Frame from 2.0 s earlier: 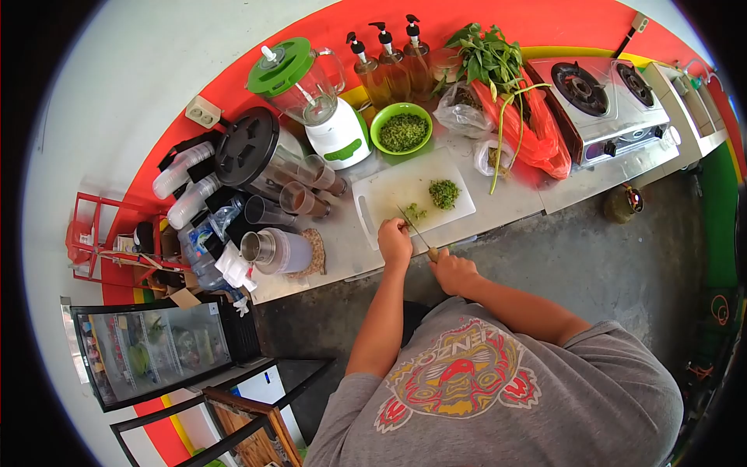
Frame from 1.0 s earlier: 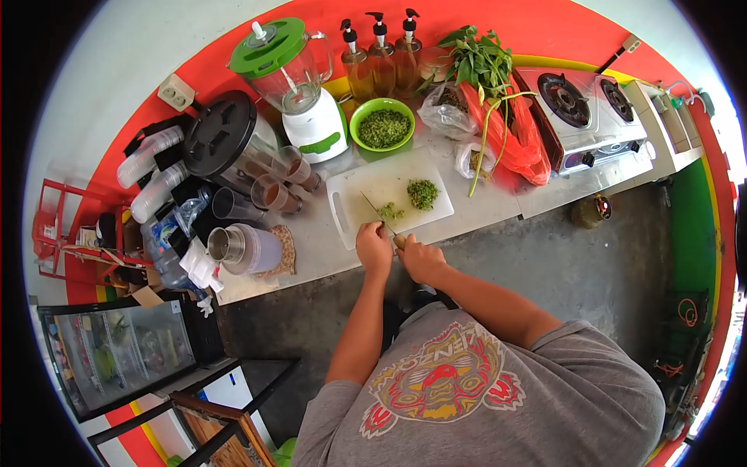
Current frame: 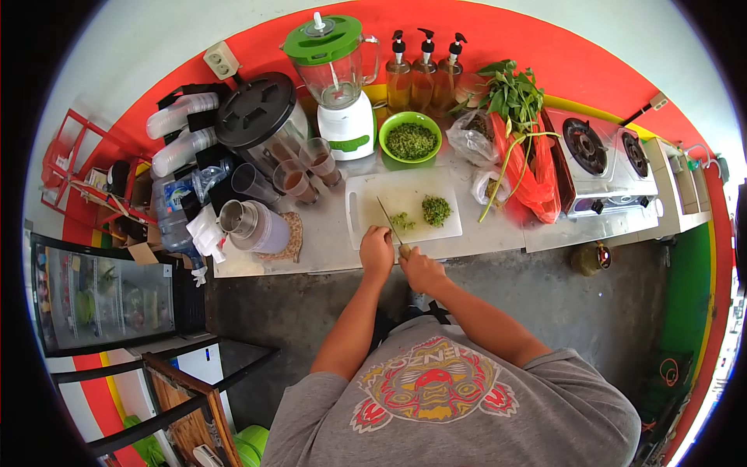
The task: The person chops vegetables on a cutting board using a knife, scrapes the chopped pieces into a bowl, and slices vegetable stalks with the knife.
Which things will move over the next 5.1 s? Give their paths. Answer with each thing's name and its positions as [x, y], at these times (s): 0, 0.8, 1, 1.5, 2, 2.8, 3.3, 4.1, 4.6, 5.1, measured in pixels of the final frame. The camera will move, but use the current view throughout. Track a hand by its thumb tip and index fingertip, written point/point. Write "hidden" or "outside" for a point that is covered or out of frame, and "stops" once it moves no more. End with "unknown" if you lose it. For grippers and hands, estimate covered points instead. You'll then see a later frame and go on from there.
right hand: [401, 262]/[416, 260] [401, 263]/[416, 262] [403, 271]/[418, 271] [415, 258]/[427, 254] [422, 256]/[432, 248] [419, 255]/[430, 245] [422, 258]/[431, 246] [425, 265]/[428, 246] [426, 266]/[430, 250] [422, 270]/[426, 255]

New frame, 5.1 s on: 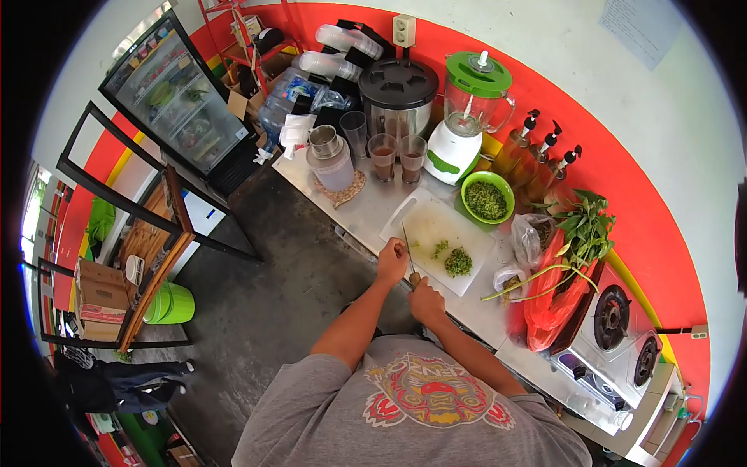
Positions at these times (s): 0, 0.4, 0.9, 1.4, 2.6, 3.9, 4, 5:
kitchen knife with wooden handle: [410, 255] [433, 259] [426, 263] [442, 267] [434, 266] [438, 272] [439, 273] [502, 260]
white plastic cutting board: [434, 239] [434, 239] [434, 239] [434, 239] [434, 239] [432, 253] [434, 252] [443, 216]
pile of chopped green vegetables: [458, 262] [458, 262] [458, 262] [458, 259] [459, 261] [460, 272] [459, 273] [483, 219]
left hand: [405, 253]/[402, 246] [407, 254]/[405, 248] [406, 254]/[406, 251] [390, 220]/[386, 212] [396, 219]/[389, 217] [398, 231]/[393, 240] [398, 231]/[393, 241] [402, 232]/[409, 219]
right hand: [411, 293]/[424, 287] [427, 296]/[444, 291] [420, 299]/[436, 296] [422, 297]/[437, 301] [410, 299]/[425, 301] [417, 297]/[426, 307] [418, 299]/[426, 308] [507, 283]/[515, 284]

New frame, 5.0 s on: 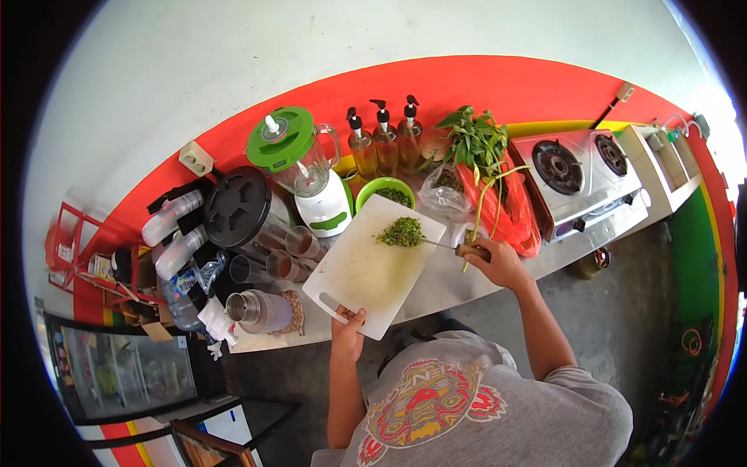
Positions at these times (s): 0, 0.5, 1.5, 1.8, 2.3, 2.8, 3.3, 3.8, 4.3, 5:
kitchen knife with wooden handle: [447, 246] [430, 214] [410, 201] [409, 202] [407, 195] [409, 209] [426, 214] [398, 221] [397, 220] [396, 204]
white plastic cutting board: [375, 265] [376, 256] [384, 251] [381, 250] [383, 247] [384, 249] [382, 251] [384, 250] [385, 259] [402, 267]
pile of chopped green vegetables: [402, 232] [387, 224] [388, 221] [390, 221] [386, 220] [385, 213] hidden hidden hidden hidden
left hand: [363, 311]/[357, 295] [384, 298]/[369, 287] [397, 283]/[382, 277] [397, 283]/[381, 276] [395, 281]/[379, 272] [397, 278]/[380, 272] [391, 285]/[374, 277] [398, 281]/[379, 272] [399, 287]/[383, 276] [384, 296]/[392, 298]
right hand: [469, 258]/[474, 249] [453, 219]/[458, 217] [429, 197]/[435, 196] [435, 198]/[440, 197] [428, 193]/[433, 191] [431, 209]/[435, 207] [452, 206]/[452, 203] [429, 220]/[430, 218] [429, 223]/[430, 221] [413, 204]/[414, 220]

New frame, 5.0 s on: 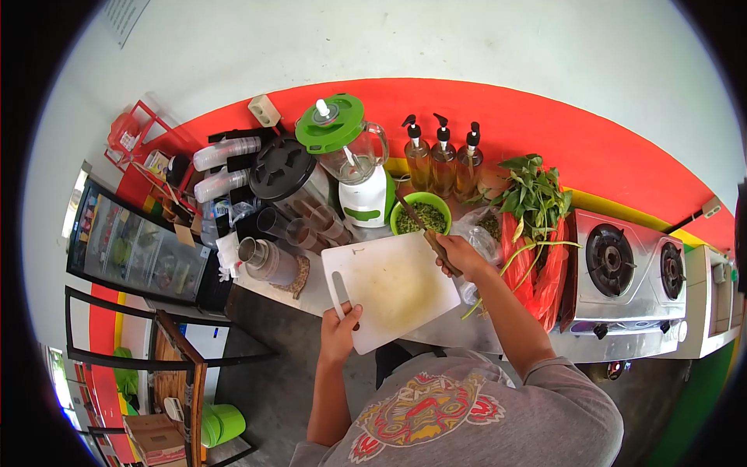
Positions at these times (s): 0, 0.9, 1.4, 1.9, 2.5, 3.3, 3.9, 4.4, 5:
kitchen knife with wooden handle: [423, 226] [440, 241] [446, 257] [452, 303] [416, 307] [526, 326] [543, 291] [424, 264] [394, 297]
white plastic cutting board: [390, 288] [393, 269] [381, 275] [388, 310] [389, 293] stops
long green vegetable stalk: [516, 253] [516, 253] [516, 253] [516, 253] [516, 253] [516, 253] [502, 246] [353, 290] [339, 295]
left hand: [357, 305]/[365, 311] [367, 282]/[371, 291] [338, 282]/[342, 294] [342, 305]/[339, 315] [345, 300]/[347, 291] [482, 290]/[489, 280] [465, 269]/[469, 261] [339, 307]/[342, 300] [333, 304]/[331, 292]
right hand: [438, 234]/[433, 249] [455, 270]/[459, 247] [457, 288]/[461, 264] [447, 340]/[461, 325] [412, 339]/[425, 326] [503, 356]/[512, 351] [517, 312]/[517, 317] [413, 290]/[414, 285] [391, 320]/[401, 322]

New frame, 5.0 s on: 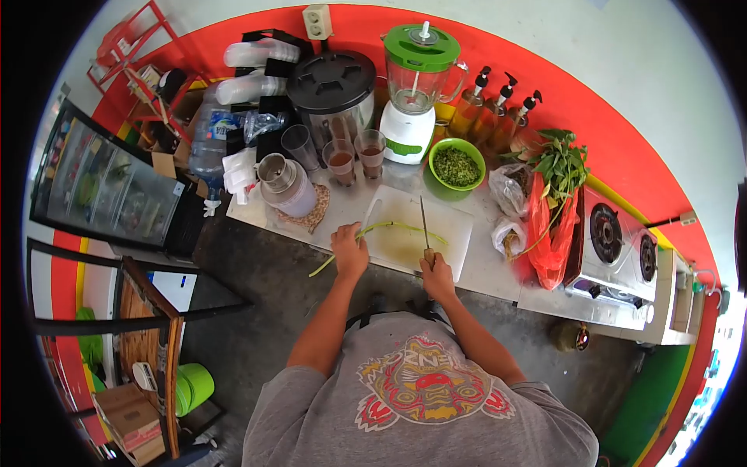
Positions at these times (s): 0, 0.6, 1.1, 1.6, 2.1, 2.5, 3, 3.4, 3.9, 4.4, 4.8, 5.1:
kitchen knife with wooden handle: [426, 236] [420, 250] [430, 244] [462, 260] [427, 244] [425, 240] [464, 255] [437, 253] [418, 244] [437, 253] [465, 283] [460, 269]
long green vegetable stalk: [368, 230] [370, 228] [360, 233] [391, 241] [407, 236] [398, 239] [399, 237] [414, 238] [402, 238] [405, 224] [441, 234] [442, 238]
left hand: [359, 240]/[359, 226] [396, 237]/[405, 228] [389, 227]/[397, 222] [432, 236]/[440, 231] [399, 242]/[402, 232] [389, 245]/[398, 237] [430, 244]/[433, 240] [398, 242]/[399, 236] [389, 238]/[394, 234] [398, 236]/[401, 221] [436, 241]/[438, 226] [438, 244]/[431, 233]
right hand: [423, 260]/[430, 263] [408, 277]/[423, 280] [421, 273]/[433, 275] [450, 283]/[458, 287] [420, 271]/[431, 274] [419, 267]/[430, 271] [452, 279]/[461, 283] [433, 282]/[443, 285] [409, 274]/[423, 278] [423, 284]/[434, 288] [448, 305]/[454, 312] [444, 296]/[452, 301]

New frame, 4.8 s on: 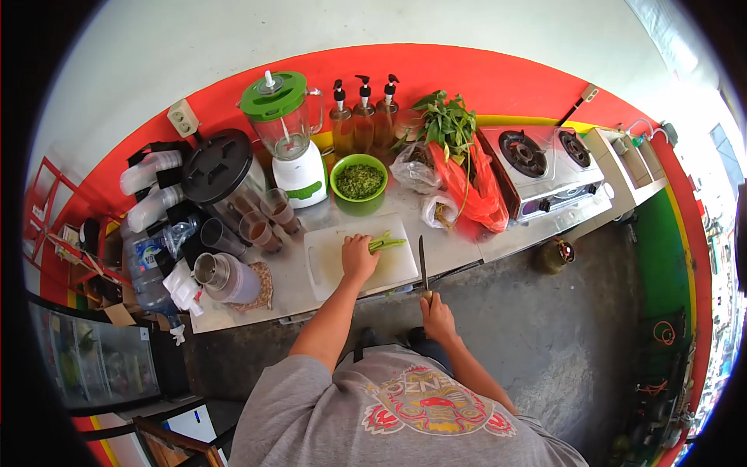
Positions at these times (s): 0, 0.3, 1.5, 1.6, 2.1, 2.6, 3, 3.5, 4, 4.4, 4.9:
kitchen knife with wooden handle: [424, 272] [411, 263] [301, 247] [306, 263] [317, 282] [313, 297] [329, 299] [343, 297] [345, 301] [341, 309] [343, 319]
long green vegetable stalk: [377, 244] [379, 247] [313, 283] [302, 285] [278, 299] [283, 314] [287, 314] [305, 304] [311, 313] [314, 323] [315, 334]
left hand: [377, 253]/[371, 239] [380, 254]/[369, 249] [326, 301]/[328, 288] [320, 301]/[322, 288] [304, 304]/[299, 294] [308, 311]/[300, 304] [322, 310]/[313, 302] [338, 303]/[330, 294] [342, 311]/[333, 303] [344, 321]/[334, 311] [327, 330]/[329, 321]
right hand: [421, 299]/[431, 302] [413, 293]/[423, 294] [310, 276]/[317, 277] [318, 285]/[321, 287] [342, 300]/[337, 303] [348, 301]/[337, 306] [359, 304]/[348, 309] [375, 298]/[363, 310] [377, 303]/[365, 312] [373, 310]/[357, 310] [379, 321]/[357, 318]

